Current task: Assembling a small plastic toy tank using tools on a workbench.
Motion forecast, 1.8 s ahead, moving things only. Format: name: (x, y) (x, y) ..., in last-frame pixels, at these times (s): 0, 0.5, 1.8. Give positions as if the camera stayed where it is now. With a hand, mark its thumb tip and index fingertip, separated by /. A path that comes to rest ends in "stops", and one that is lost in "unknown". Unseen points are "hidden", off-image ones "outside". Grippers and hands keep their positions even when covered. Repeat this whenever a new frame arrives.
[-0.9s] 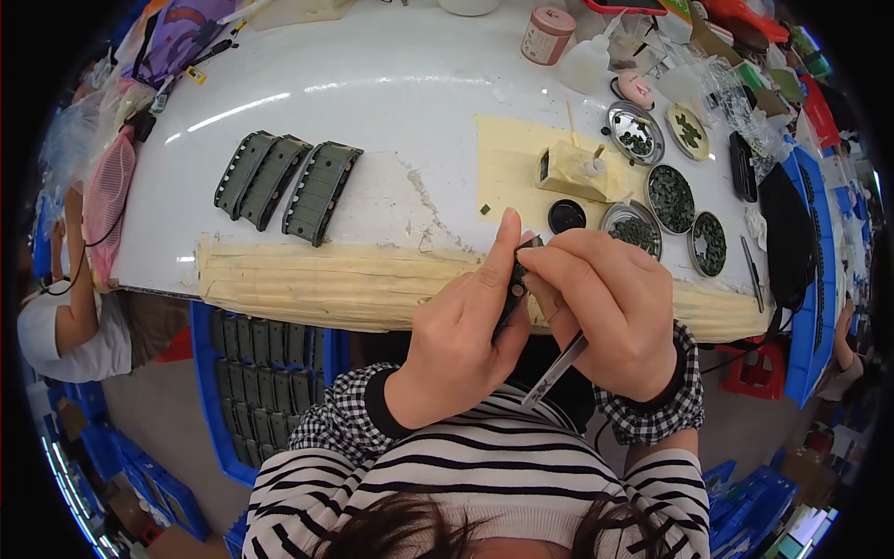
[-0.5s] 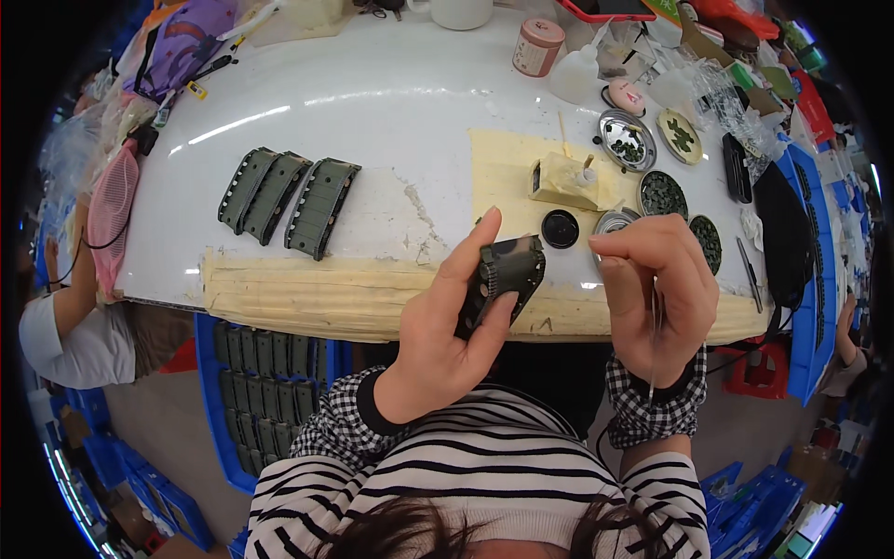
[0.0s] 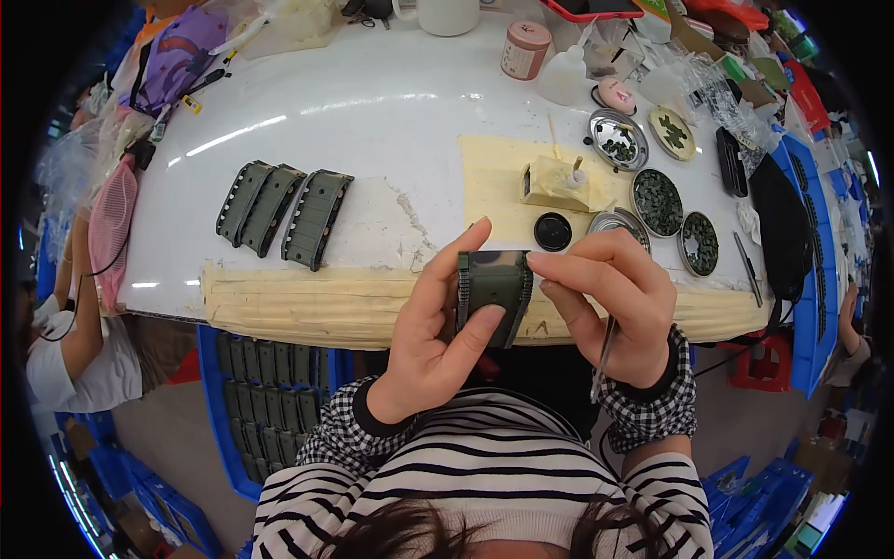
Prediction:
green toy tank hull: (493, 295) (473, 292) (489, 315)
metal tweezers: (605, 349) (640, 214) (670, 251)
thin glue applicator stick: (577, 165) (577, 165) (564, 225)
left hand: (492, 309)/(472, 223) (459, 268)/(482, 218) (471, 267)/(526, 243)
right hand: (548, 286)/(544, 257) (601, 179)/(605, 147) (597, 202)/(583, 202)

